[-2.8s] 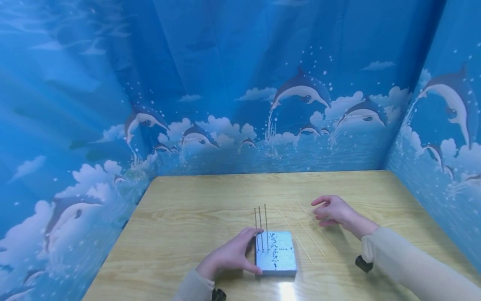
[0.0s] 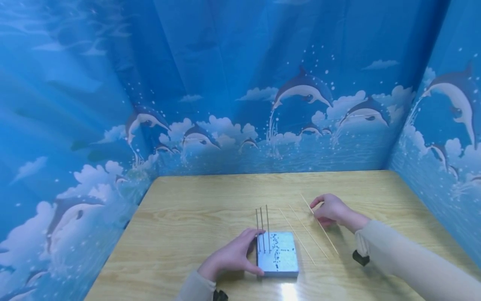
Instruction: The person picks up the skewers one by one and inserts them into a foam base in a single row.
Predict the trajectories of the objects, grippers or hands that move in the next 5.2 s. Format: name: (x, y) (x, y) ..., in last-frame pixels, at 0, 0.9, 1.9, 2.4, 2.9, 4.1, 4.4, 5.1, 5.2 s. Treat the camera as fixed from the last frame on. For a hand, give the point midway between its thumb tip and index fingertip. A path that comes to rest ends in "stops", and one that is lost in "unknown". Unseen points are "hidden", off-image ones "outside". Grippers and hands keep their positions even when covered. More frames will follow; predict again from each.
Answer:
thin bamboo skewer: (319, 224) (306, 208) (282, 222) (276, 229) (274, 232) stops
right hand: (314, 214) (302, 199) (281, 216) (275, 224) stops

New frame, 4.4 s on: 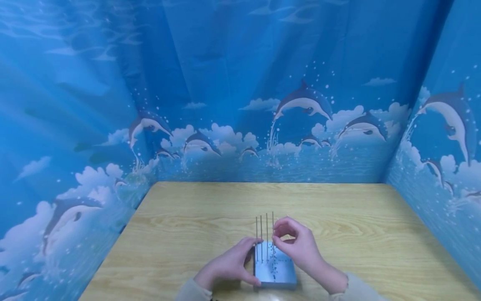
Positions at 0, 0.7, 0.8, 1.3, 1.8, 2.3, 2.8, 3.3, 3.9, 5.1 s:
left hand: (262, 261) (262, 261) (262, 261) (262, 261) (262, 262) (261, 262) (260, 258) (255, 251) stops
right hand: (272, 235) (273, 234) (273, 235) (272, 235) (275, 234) (296, 217) (311, 231) (309, 232) (304, 235) (307, 239)

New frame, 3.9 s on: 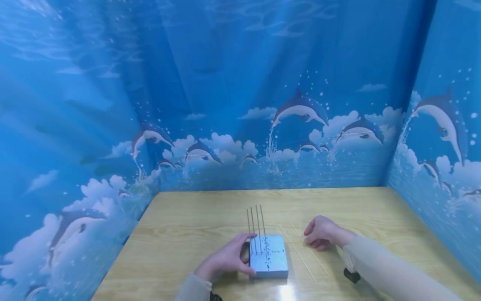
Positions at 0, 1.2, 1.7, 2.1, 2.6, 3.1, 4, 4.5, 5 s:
thin bamboo skewer: (308, 244) (308, 244) (310, 240) (306, 228) (297, 211) (288, 213) (271, 226) stops
right hand: (306, 240) (309, 243) (307, 236) (303, 224) (296, 211) (287, 210) (271, 225) stops

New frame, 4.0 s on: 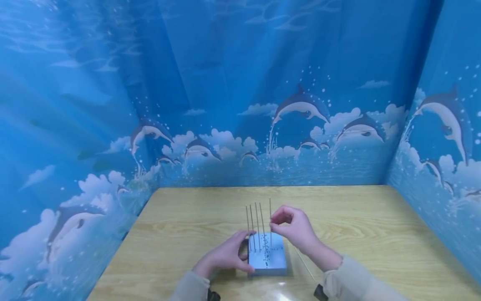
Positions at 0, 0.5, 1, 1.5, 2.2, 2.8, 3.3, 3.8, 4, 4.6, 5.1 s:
right hand: (270, 223) (269, 224) (268, 226) (270, 226) (268, 228) (269, 227) (276, 221) (292, 227) (297, 231) (298, 236) (297, 238)

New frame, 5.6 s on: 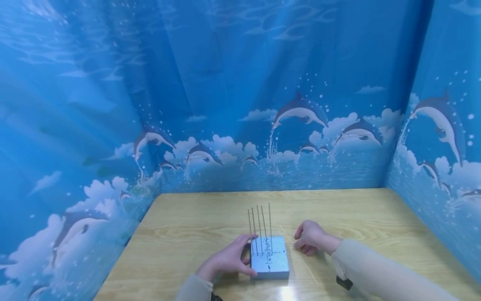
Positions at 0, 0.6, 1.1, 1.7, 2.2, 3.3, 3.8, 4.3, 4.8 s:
thin bamboo skewer: (299, 254) (299, 254) (299, 255) (299, 254) (299, 246) (288, 215) (280, 223) stops
right hand: (297, 244) (294, 248) (295, 249) (296, 248) (296, 239) (286, 214) (279, 224) (278, 226) (277, 228)

